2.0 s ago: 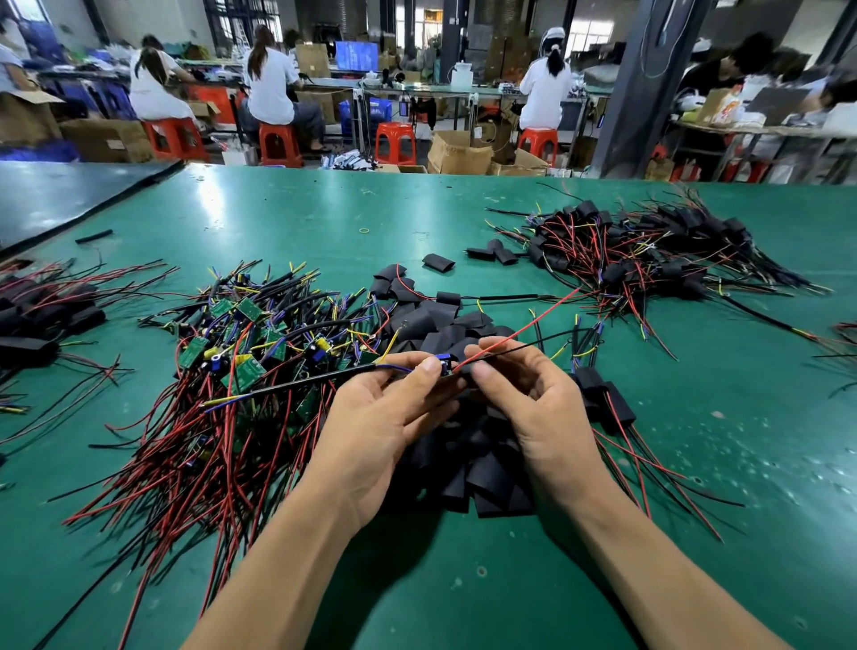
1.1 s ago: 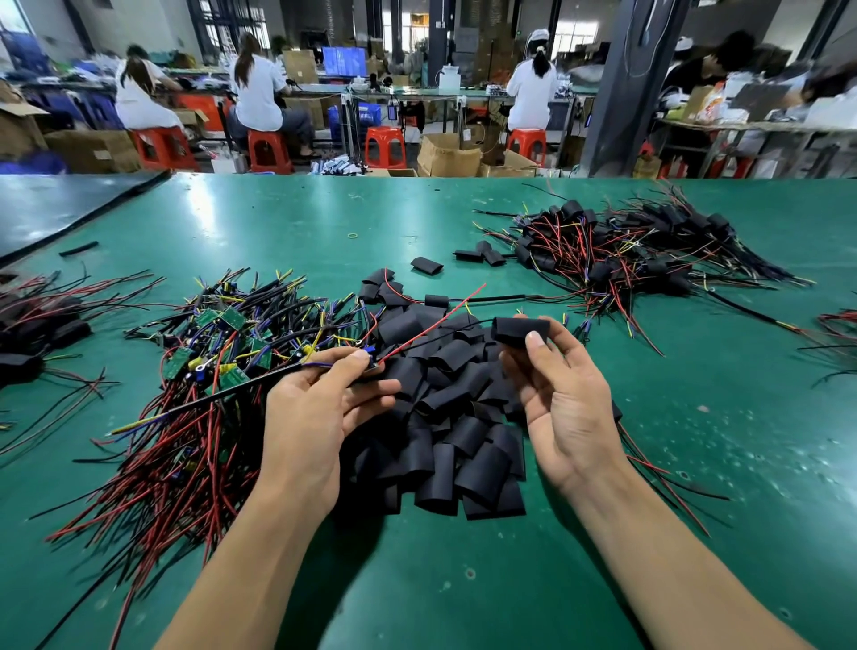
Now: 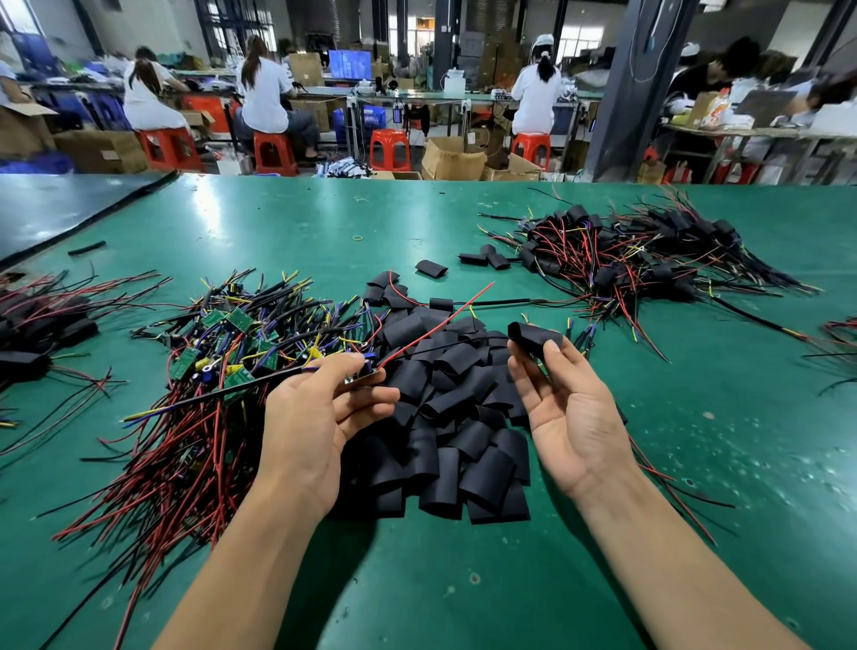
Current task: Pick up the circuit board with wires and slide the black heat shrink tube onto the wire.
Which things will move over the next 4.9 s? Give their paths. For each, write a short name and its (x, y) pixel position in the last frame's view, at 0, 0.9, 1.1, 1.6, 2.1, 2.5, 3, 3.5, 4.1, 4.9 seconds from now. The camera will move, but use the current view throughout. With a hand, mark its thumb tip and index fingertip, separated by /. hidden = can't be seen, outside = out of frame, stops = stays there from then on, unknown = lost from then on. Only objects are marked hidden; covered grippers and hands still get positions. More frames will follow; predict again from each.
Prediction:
small circuit board with wires: (363, 369) (375, 380) (375, 381) (373, 381) (404, 357) (424, 361) (424, 361) (426, 363) (429, 369) (436, 370)
black heat shrink tube: (534, 338) (530, 334) (531, 334) (532, 344) (492, 347) (466, 359) (466, 358) (464, 361) (455, 366) (451, 365)
left hand: (360, 359)/(365, 364) (374, 375)/(374, 373) (375, 376)/(374, 373) (370, 376)/(371, 371) (395, 361)/(402, 350) (416, 364)/(417, 367) (408, 363)/(413, 365) (414, 368)/(419, 366) (425, 375)/(426, 369) (420, 378)/(420, 372)
right hand: (537, 347)/(544, 336) (541, 340)/(541, 333) (541, 341)/(541, 335) (538, 348)/(540, 332) (504, 353)/(518, 322) (479, 372)/(491, 327) (478, 375)/(492, 327) (477, 375)/(483, 333) (472, 378)/(469, 341) (459, 377)/(451, 341)

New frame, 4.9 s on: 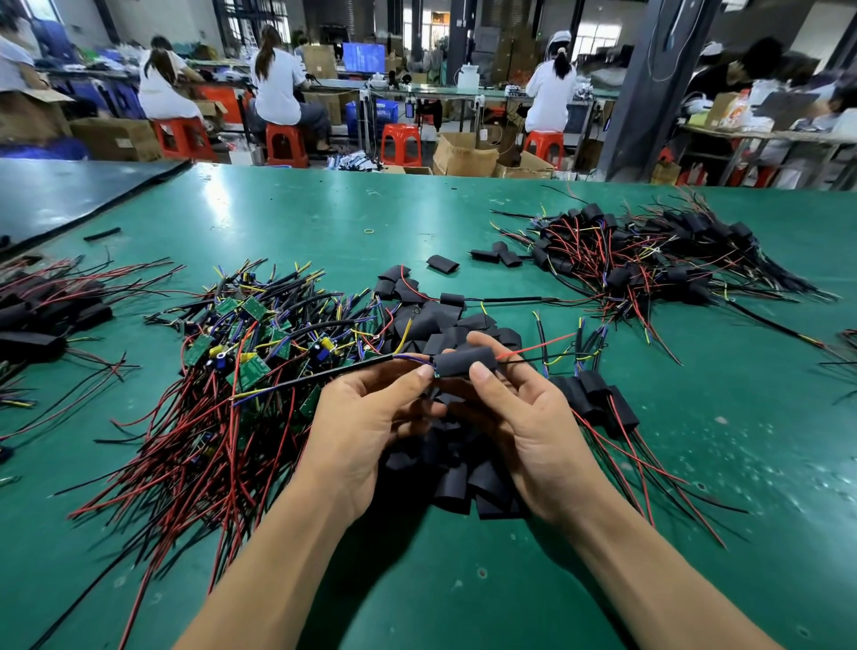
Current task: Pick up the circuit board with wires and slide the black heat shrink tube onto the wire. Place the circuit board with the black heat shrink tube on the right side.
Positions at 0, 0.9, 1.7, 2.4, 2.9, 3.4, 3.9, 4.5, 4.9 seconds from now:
small circuit board with wires: (449, 365) (441, 379) (566, 352) hidden hidden hidden hidden hidden hidden
black heat shrink tube: (465, 360) (445, 379) (566, 352) hidden hidden (571, 372) stops
small circuit board with wires: hidden hidden (370, 354) (370, 354) (370, 354) (374, 360) (377, 365) (362, 350) (383, 370)
left hand: (433, 373)/(432, 366) (425, 380)/(421, 371) (363, 368)/(353, 351) (371, 384)/(378, 363) (381, 380)/(385, 344) (378, 386)/(389, 345) (380, 378)/(391, 345) (369, 343)/(359, 289) (435, 361)/(403, 344)
right hand: (472, 372)/(464, 336) (463, 376)/(448, 359) (561, 359)/(543, 360) (569, 346)/(518, 354) (540, 343)/(498, 361) (527, 342)/(490, 364) (527, 340)/(490, 361) (522, 342)/(488, 362) (475, 372)/(466, 365)

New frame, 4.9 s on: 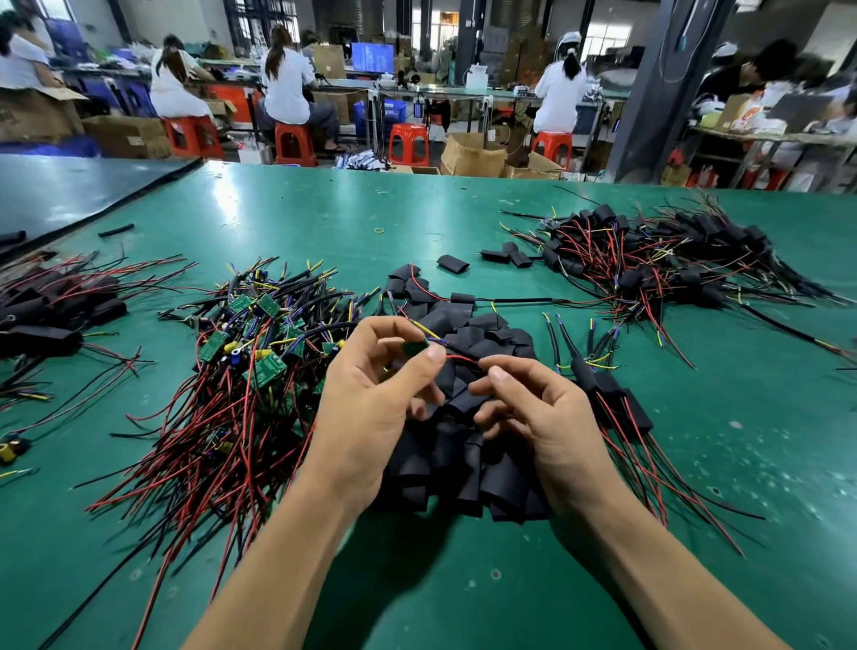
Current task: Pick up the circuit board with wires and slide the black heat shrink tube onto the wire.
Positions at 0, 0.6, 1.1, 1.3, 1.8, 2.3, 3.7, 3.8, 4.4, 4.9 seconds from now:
small circuit board with wires: (399, 369) (432, 388) (420, 382) (410, 369) (395, 356) (385, 358) (445, 379) (445, 379) (402, 369) (392, 361)
black heat shrink tube: hidden hidden hidden hidden hidden hidden (482, 379) (486, 378) (544, 337) (546, 338)
left hand: (451, 361)/(420, 343) (466, 394)/(466, 380) (414, 355)/(430, 356) (394, 353)/(404, 351) (377, 345)/(390, 340) (396, 360)/(387, 353) (456, 374)/(436, 370) (454, 373)/(439, 368) (414, 372)/(399, 360) (403, 365)/(392, 354)
right hand: (489, 372)/(480, 365) (495, 365)/(521, 358) (496, 370)/(525, 329) (485, 379)/(491, 371) (483, 385)/(495, 352) (458, 414)/(513, 338) (472, 389)/(481, 356) (477, 382)/(473, 363) (563, 341)/(562, 324) (563, 339)/(565, 325)

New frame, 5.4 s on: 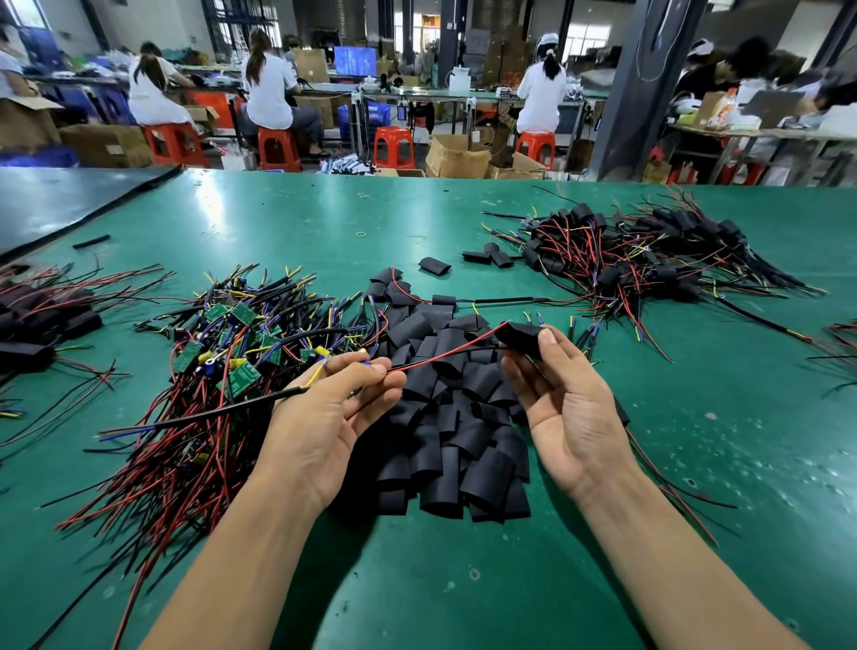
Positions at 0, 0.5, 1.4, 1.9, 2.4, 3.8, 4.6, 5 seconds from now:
small circuit board with wires: (371, 367) (365, 362) (360, 371) (403, 373) (417, 375) (422, 365) (429, 367) (433, 366)
black heat shrink tube: (521, 338) (519, 338) (525, 337) (487, 353) (459, 364) stops
left hand: (379, 371)/(367, 358) (376, 367)/(363, 355) (379, 376)/(363, 360) (403, 377)/(407, 362) (410, 369)/(413, 362) (415, 371)/(414, 364) (424, 373)/(429, 361) (421, 368)/(440, 358)
right hand: (542, 337)/(535, 321) (541, 339)/(531, 319) (549, 334)/(530, 321) (502, 353)/(511, 324) (475, 370)/(482, 332) (471, 368)/(478, 337) (469, 373)/(466, 346) (471, 370)/(466, 345)

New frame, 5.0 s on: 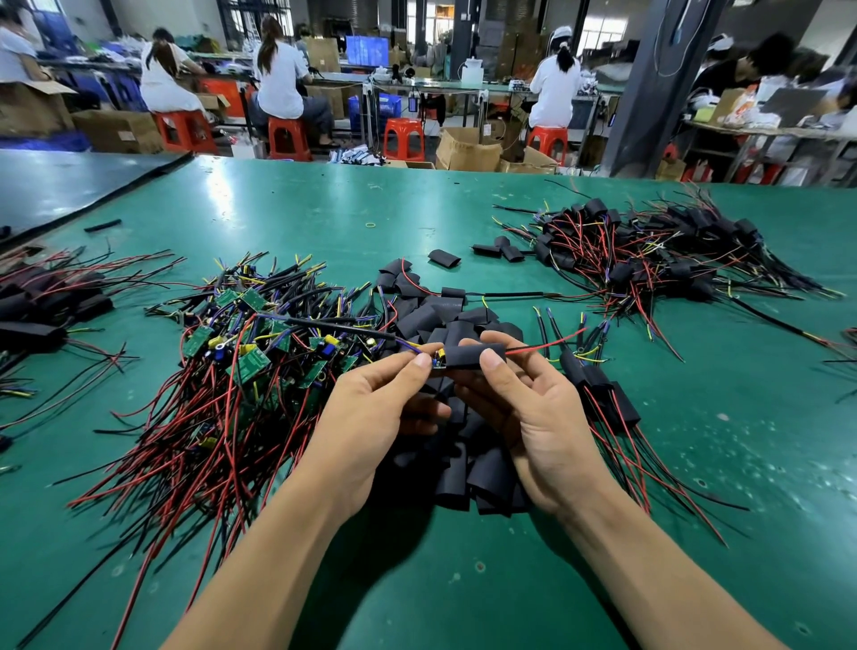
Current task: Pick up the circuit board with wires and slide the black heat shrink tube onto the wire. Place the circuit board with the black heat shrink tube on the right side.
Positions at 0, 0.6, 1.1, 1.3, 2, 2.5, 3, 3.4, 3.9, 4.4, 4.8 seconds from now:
small circuit board with wires: (443, 358) (459, 369) (451, 370) (449, 373) (586, 359) hidden hidden hidden hidden hidden hidden
black heat shrink tube: (474, 357) (471, 365) (454, 370) (452, 375) (586, 359) (573, 360) (561, 361) stops
small circuit board with wires: hidden hidden hidden (326, 347) (326, 347) (326, 347) (368, 334) (479, 344) (464, 357) (442, 336) (483, 377)
left hand: (431, 360)/(450, 350) (442, 370)/(447, 364) (434, 369)/(426, 358) (428, 357)/(426, 355) (402, 377)/(402, 371) (368, 365)/(317, 322) (389, 369)/(376, 319) (462, 418)/(484, 339) (451, 414)/(478, 398) (403, 372)/(414, 316) (455, 381)/(461, 362)
right hand: (482, 363)/(477, 338) (466, 366)/(468, 331) (474, 361)/(457, 352) (464, 376)/(439, 384) (598, 342)/(556, 352) (529, 341)/(516, 367) (486, 362)/(484, 384) (488, 343)/(469, 349) (484, 355)/(480, 359) (532, 335)/(497, 342) (523, 341)/(500, 358)

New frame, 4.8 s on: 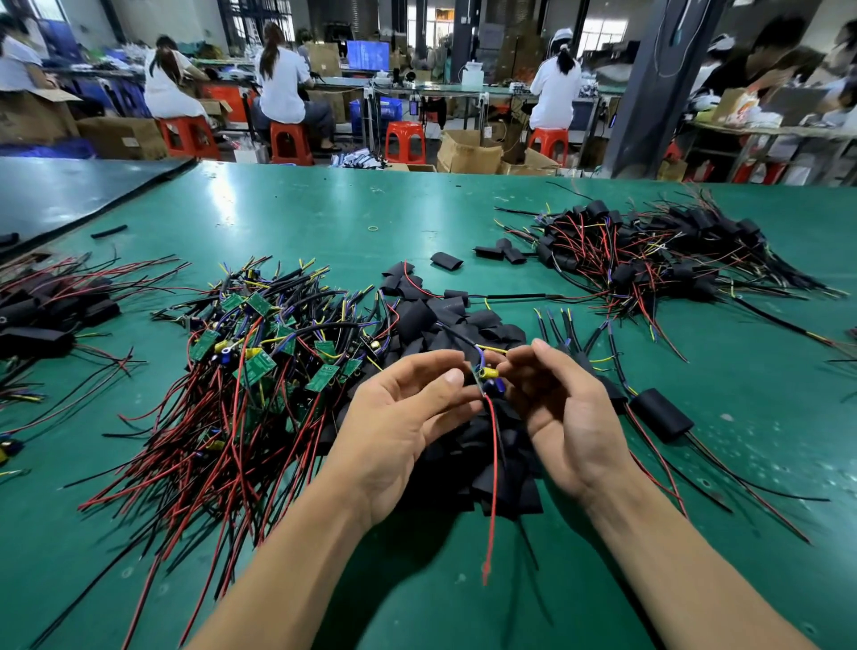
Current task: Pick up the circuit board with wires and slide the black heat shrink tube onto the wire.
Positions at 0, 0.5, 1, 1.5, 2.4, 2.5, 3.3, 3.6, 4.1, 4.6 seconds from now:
small circuit board with wires: (487, 378) (481, 416) (427, 356) (386, 343) (364, 344) (366, 345) (358, 343) (353, 343) (394, 347) (464, 356)
black heat shrink tube: hidden hidden hidden (505, 378) (540, 344) (539, 343) (530, 344) (531, 341) (518, 346) (504, 355)
left hand: (460, 383)/(465, 363) (481, 409)/(484, 386) (416, 351)/(422, 320) (401, 345)/(376, 300) (374, 338)/(371, 328) (378, 339)/(374, 331) (370, 336)/(366, 329) (364, 334)/(358, 330) (392, 349)/(393, 335) (450, 363)/(453, 350)
right hand: (527, 342)/(504, 359) (525, 341)/(490, 370) (490, 409)/(476, 384) (499, 379)/(487, 364) (551, 330)/(543, 323) (549, 332)/(544, 327) (537, 334)/(526, 323) (538, 335)/(524, 320) (517, 347)/(522, 328) (498, 358)/(502, 334)

